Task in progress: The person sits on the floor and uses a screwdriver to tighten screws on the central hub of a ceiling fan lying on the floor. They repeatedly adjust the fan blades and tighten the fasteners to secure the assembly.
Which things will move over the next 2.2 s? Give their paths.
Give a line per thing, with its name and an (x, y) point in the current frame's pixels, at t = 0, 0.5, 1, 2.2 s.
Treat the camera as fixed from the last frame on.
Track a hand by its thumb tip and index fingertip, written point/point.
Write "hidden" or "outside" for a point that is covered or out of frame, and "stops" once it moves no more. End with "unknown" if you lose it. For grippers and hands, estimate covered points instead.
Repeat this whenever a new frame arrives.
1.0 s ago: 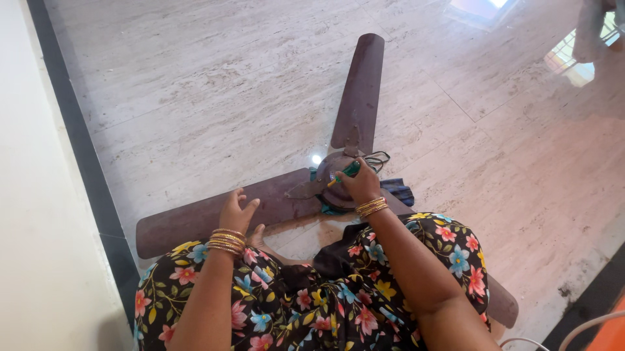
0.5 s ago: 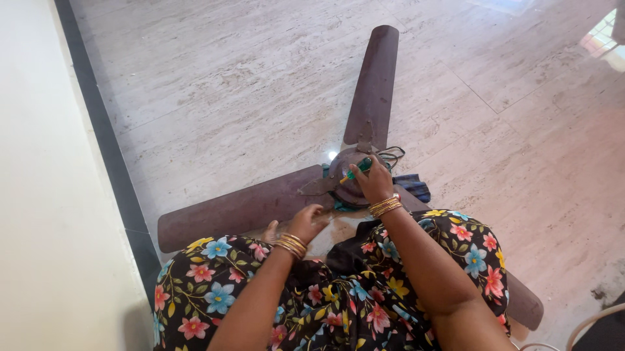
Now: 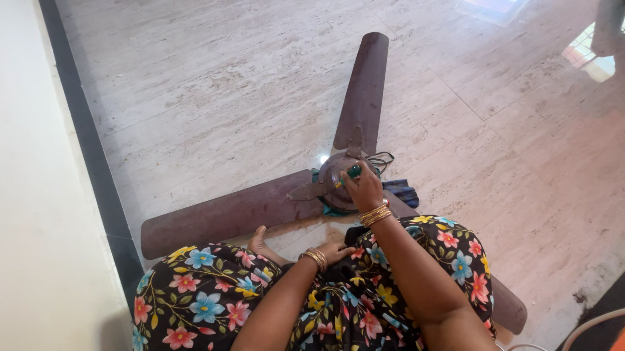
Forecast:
green-handled screwdriver: (351, 174) (453, 206) (485, 221) (354, 184)
left hand: (354, 249)/(345, 245) (348, 249)/(338, 252) (347, 249)/(338, 248) (336, 232)/(330, 230)
right hand: (341, 173)/(352, 170) (438, 209)/(445, 200) (470, 229)/(473, 227) (345, 187)/(352, 181)

